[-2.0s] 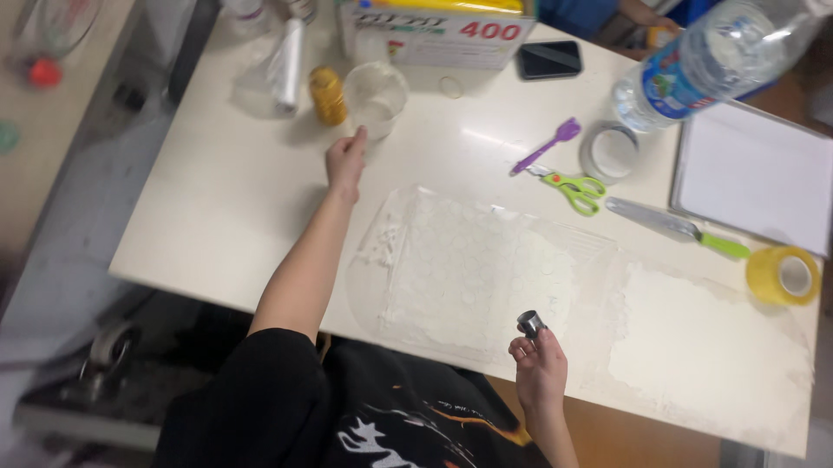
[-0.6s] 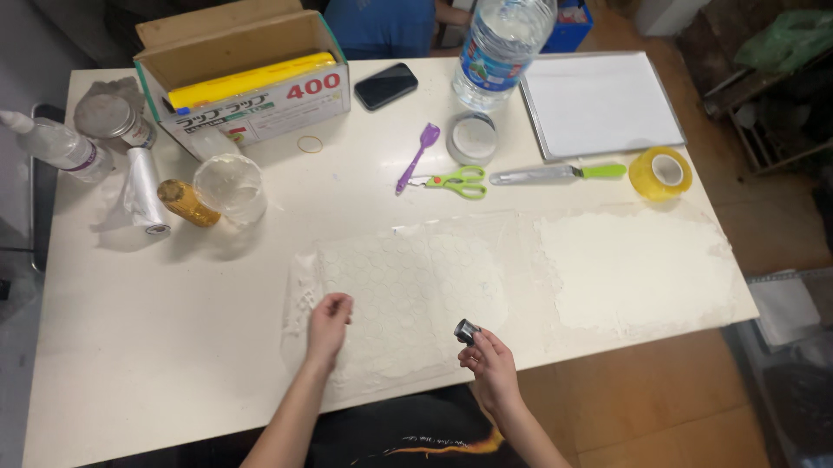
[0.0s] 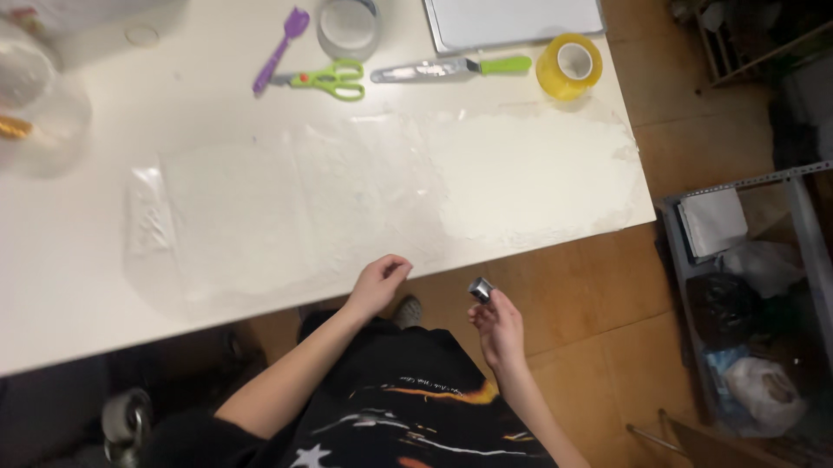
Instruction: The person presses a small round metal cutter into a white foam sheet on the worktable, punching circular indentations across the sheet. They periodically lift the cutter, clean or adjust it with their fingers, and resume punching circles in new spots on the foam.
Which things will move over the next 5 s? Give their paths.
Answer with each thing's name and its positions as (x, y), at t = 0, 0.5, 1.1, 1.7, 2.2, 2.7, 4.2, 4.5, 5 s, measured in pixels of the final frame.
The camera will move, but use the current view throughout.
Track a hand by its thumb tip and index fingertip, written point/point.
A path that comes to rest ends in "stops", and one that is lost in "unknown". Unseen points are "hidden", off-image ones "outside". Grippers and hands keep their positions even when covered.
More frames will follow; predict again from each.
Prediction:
small round metal cutter: (480, 290) (515, 292) (469, 220) (465, 157) (453, 161) (451, 159) (456, 154) (471, 154) (466, 157)
left hand: (409, 266)/(411, 268) (456, 276)/(455, 276) (411, 233)/(412, 232) (432, 246)/(430, 230) (442, 251)/(438, 234) stops
right hand: (496, 293)/(485, 289) (528, 294)/(517, 282) (472, 224)/(474, 207) (465, 169)/(470, 149) (457, 171)/(456, 153) (453, 170)/(452, 152) (458, 166)/(459, 148) (472, 165)/(474, 146) (468, 169)/(467, 151)

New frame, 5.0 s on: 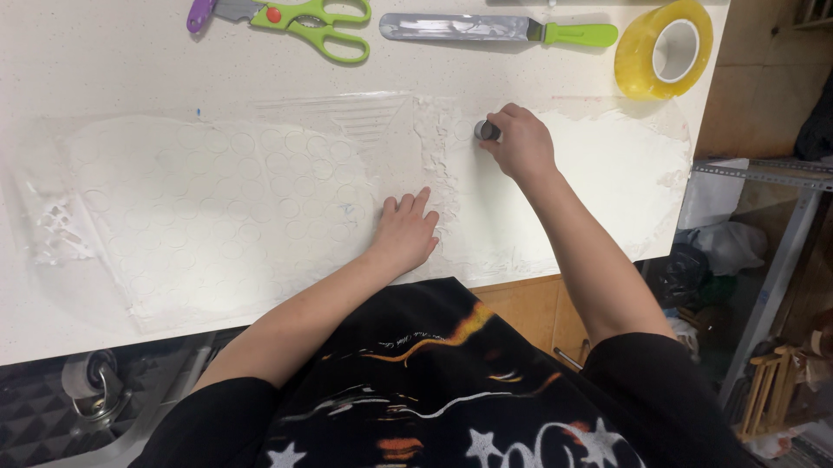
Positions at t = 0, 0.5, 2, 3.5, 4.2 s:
small round metal cutter: (487, 130) (483, 130) (494, 125) (513, 121) (507, 121)
left hand: (433, 243)/(427, 221) (430, 242)/(425, 219) (426, 238)/(422, 214) (430, 221)/(421, 197) (433, 226)/(424, 202)
right hand: (485, 147)/(491, 122) (483, 148)/(492, 131) (489, 141)/(507, 131) (509, 137)/(516, 113) (508, 136)/(515, 121)

